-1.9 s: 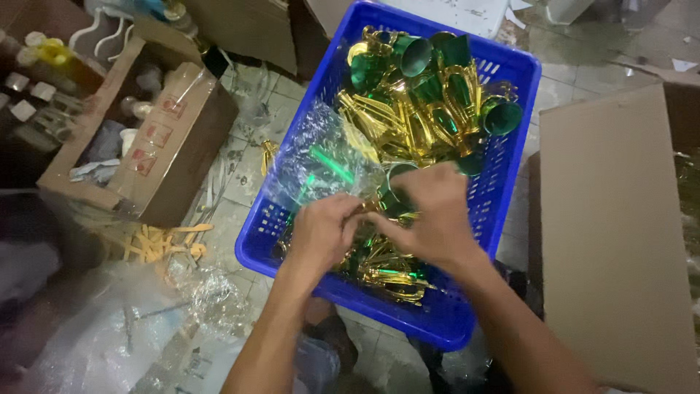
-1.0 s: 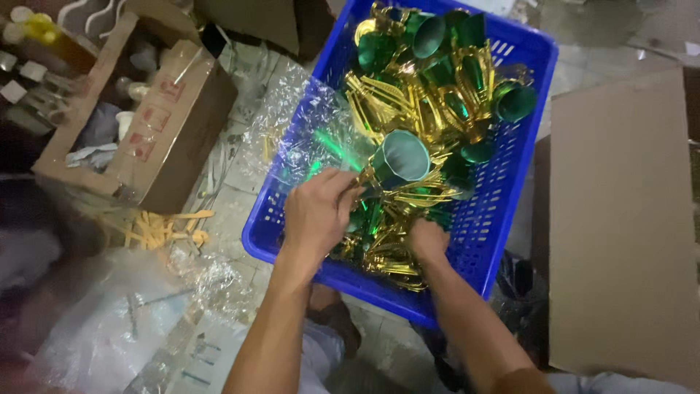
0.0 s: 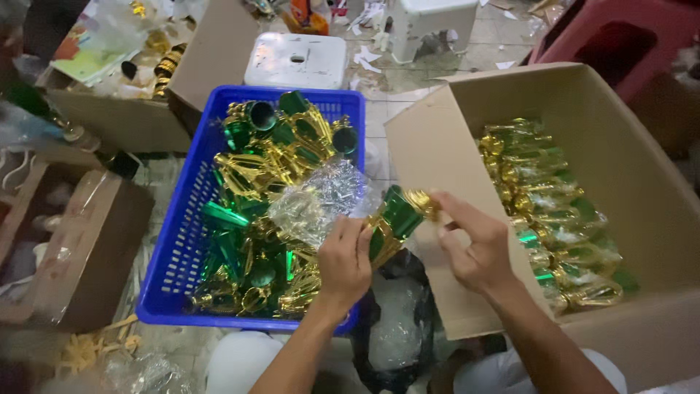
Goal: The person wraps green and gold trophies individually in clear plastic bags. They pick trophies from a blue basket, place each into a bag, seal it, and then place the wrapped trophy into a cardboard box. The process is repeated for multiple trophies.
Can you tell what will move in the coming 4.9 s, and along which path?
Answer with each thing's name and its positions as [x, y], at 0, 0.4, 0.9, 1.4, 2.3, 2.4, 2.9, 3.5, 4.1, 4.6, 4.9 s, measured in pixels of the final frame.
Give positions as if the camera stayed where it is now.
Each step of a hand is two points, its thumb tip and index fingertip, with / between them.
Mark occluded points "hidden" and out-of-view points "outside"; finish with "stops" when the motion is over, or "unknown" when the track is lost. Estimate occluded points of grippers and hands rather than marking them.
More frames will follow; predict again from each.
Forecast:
green and gold trophy: [388, 228] [428, 242] [427, 248] [416, 247] [397, 232] [398, 234] [453, 219] [419, 219] [378, 236] [347, 252] [371, 229]
clear plastic bag: [320, 201] [371, 204] [374, 205] [375, 214] [344, 218] [340, 214] [354, 228] [324, 220] [340, 232] [335, 250] [334, 242]
round gold trophy lid: [422, 204] [462, 224] [456, 219] [442, 211] [411, 192] [415, 192] [512, 206] [465, 208] [395, 227] [354, 248] [414, 214]
left hand: [372, 235]/[371, 239] [405, 249]/[397, 255] [410, 253]/[398, 260] [385, 237]/[389, 256] [366, 225]/[375, 246] [366, 220]/[376, 243] [347, 218]/[341, 209] [384, 254]/[371, 230] [342, 236]/[340, 233] [329, 249]/[322, 235] [338, 232]/[333, 244]
right hand: [440, 230]/[432, 199] [460, 238]/[451, 207] [458, 237]/[449, 200] [425, 254]/[437, 195] [398, 258]/[428, 179] [393, 256]/[428, 183] [439, 236]/[529, 212] [410, 221]/[476, 210] [364, 264]/[414, 227] [363, 282]/[358, 246] [367, 246]/[421, 214]

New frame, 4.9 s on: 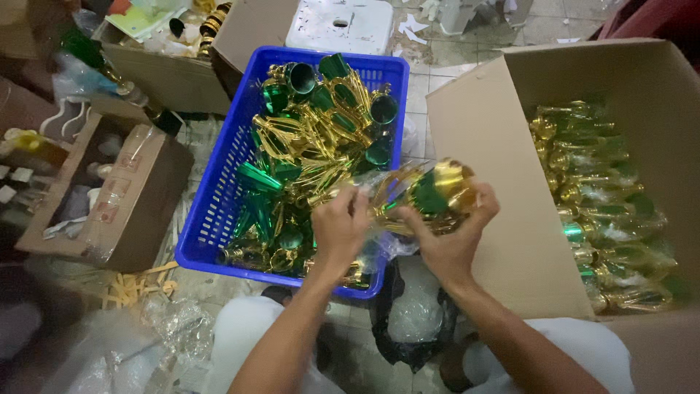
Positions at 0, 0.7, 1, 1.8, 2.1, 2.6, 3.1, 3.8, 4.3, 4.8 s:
green and gold trophy: [407, 197] [367, 218] [378, 204] [379, 193] [431, 166] [428, 171] [385, 196] [381, 204] [385, 197] [442, 250]
clear plastic bag: [366, 208] [351, 227] [330, 200] [389, 201] [446, 176] [451, 176] [403, 201] [401, 209] [406, 204] [442, 256]
round gold trophy lid: [455, 185] [378, 211] [422, 198] [392, 196] [499, 159] [474, 160] [384, 188] [378, 197] [383, 186] [437, 214]
left hand: [371, 198]/[365, 211] [351, 211]/[350, 206] [369, 205]/[370, 204] [435, 261]/[440, 251] [406, 220]/[394, 229] [440, 249]/[414, 260] [409, 231]/[413, 228] [417, 257]/[424, 243] [403, 230]/[415, 223] [442, 208]/[444, 205]
right hand: [401, 214]/[463, 186] [365, 247]/[392, 208] [376, 226]/[434, 200] [376, 221]/[392, 194] [394, 196]/[438, 166] [431, 190]/[495, 172] [388, 207]/[406, 197] [391, 220]/[389, 205] [404, 215]/[413, 228] [460, 256]/[480, 240]

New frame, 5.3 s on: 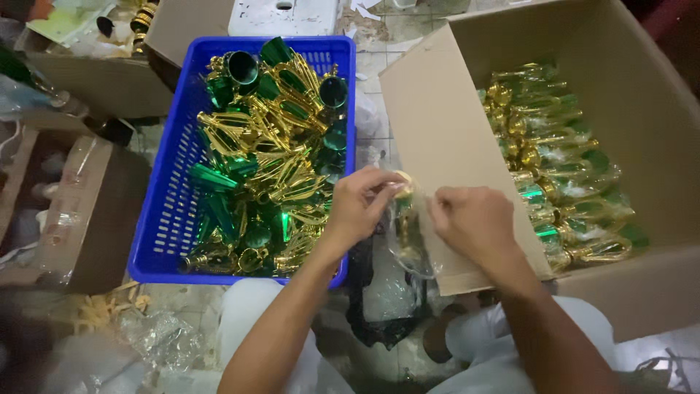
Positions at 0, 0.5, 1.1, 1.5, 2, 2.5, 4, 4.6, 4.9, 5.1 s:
green and gold trophy: [409, 222] [430, 199] [427, 207] [423, 205] [438, 207] [394, 216] [383, 215] [377, 211] [371, 246] [381, 249]
clear plastic bag: [411, 230] [427, 196] [423, 201] [426, 196] [435, 201] [400, 209] [386, 212] [378, 213] [377, 239] [385, 244]
round gold trophy lid: [401, 184] [434, 164] [438, 171] [430, 167] [439, 169] [404, 178] [383, 172] [380, 177] [382, 197] [390, 196]
left hand: [397, 191]/[405, 180] [364, 195]/[355, 194] [381, 206]/[391, 185] [382, 199]/[380, 200] [383, 208]/[387, 199] [362, 187]/[349, 195] [341, 209]/[354, 199] [322, 208]/[326, 221] [334, 200]/[337, 221] [335, 203]/[336, 224]
right hand: [442, 206]/[443, 214] [485, 181]/[482, 192] [463, 182]/[465, 191] [493, 188]/[487, 179] [494, 181]/[486, 187] [478, 214]/[465, 213] [450, 209]/[443, 173] [434, 215]/[436, 212] [447, 236]/[458, 246] [456, 231]/[475, 249]

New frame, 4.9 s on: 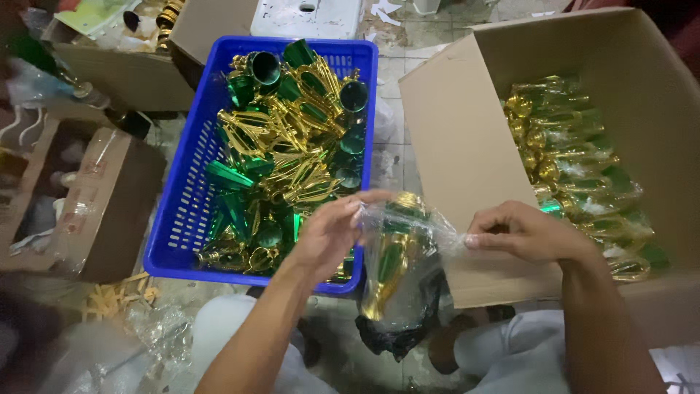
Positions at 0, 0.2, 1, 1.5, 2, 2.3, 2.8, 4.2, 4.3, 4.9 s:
green and gold trophy: [392, 254] [403, 258] [431, 265] [405, 271] [411, 252] [406, 256] [399, 266] [403, 259] [409, 250] [405, 235]
clear plastic bag: [398, 247] [408, 253] [431, 263] [405, 269] [410, 257] [404, 259] [399, 266] [403, 259] [407, 252] [405, 239]
round gold trophy lid: [406, 205] [415, 204] [429, 212] [412, 214] [410, 209] [409, 211] [408, 212] [411, 206] [415, 200] [408, 192]
left hand: [358, 206]/[360, 227] [359, 208]/[359, 231] [406, 236]/[399, 239] [408, 235]/[399, 250] [421, 254]/[411, 249] [407, 240]/[415, 233] [412, 230]/[410, 238] [412, 236]/[416, 234] [412, 229]/[417, 227] [400, 227]/[403, 228]
right hand: [469, 248]/[479, 259] [481, 244]/[499, 263] [435, 232]/[444, 271] [411, 249]/[415, 255] [412, 258]/[417, 259] [405, 250]/[419, 261] [419, 230]/[430, 254] [412, 247]/[430, 240] [415, 241]/[435, 236] [409, 224]/[404, 227]

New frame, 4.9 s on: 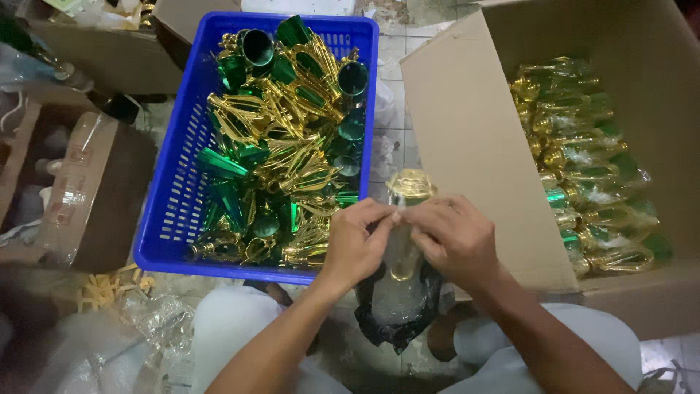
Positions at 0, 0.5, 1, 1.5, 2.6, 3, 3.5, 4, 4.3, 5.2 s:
green and gold trophy: [406, 230] [397, 239] [393, 257] [390, 230] [361, 230] [376, 225] [375, 206] [387, 238] [386, 203] [399, 207]
clear plastic bag: [406, 234] [397, 242] [393, 257] [390, 232] [361, 227] [376, 225] [375, 210] [387, 238] [386, 203] [399, 207]
round gold trophy lid: [410, 184] [397, 192] [401, 200] [394, 181] [369, 177] [376, 175] [370, 171] [394, 187] [372, 176] [384, 178]
left hand: [401, 221]/[404, 222] [390, 227]/[393, 231] [393, 219]/[395, 228] [385, 216]/[395, 214] [345, 187]/[351, 191] [350, 187]/[352, 198] [362, 192]/[363, 210] [371, 196]/[370, 208] [394, 218]/[385, 221] [398, 221]/[403, 201]
right hand: [411, 219]/[405, 221] [403, 223]/[396, 217] [417, 222]/[408, 204] [397, 227]/[395, 213] [388, 222]/[382, 224] [399, 221]/[392, 227] [397, 223]/[396, 213] [397, 213]/[392, 233] [386, 230]/[396, 221] [407, 209]/[410, 217]

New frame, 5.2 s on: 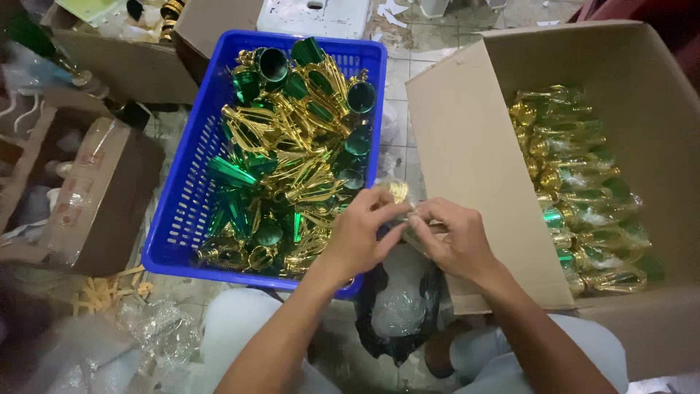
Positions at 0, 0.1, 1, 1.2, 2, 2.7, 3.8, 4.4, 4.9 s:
green and gold trophy: [405, 219] [407, 220] [416, 240] [415, 234] [408, 231] [408, 237] [411, 238] [423, 241] [420, 248]
clear plastic bag: [405, 219] [407, 220] [416, 240] [415, 234] [408, 231] [408, 237] [411, 238] [423, 239] [420, 245]
round gold trophy lid: [392, 192] [395, 190] [394, 201] [397, 199] [388, 193] [390, 202] [397, 202] [411, 203] [397, 205]
left hand: [404, 232]/[409, 214] [405, 224]/[413, 214] [412, 224]/[416, 222] [410, 236]/[415, 231] [405, 222]/[414, 227] [407, 222]/[405, 224] stops
right hand: [413, 222]/[416, 229] [416, 221]/[420, 229] [425, 221]/[423, 234] [425, 222]/[426, 235] [416, 222]/[435, 222] [415, 219]/[413, 221] [420, 227]/[416, 227] [418, 244]/[422, 236] [417, 228]/[416, 220]

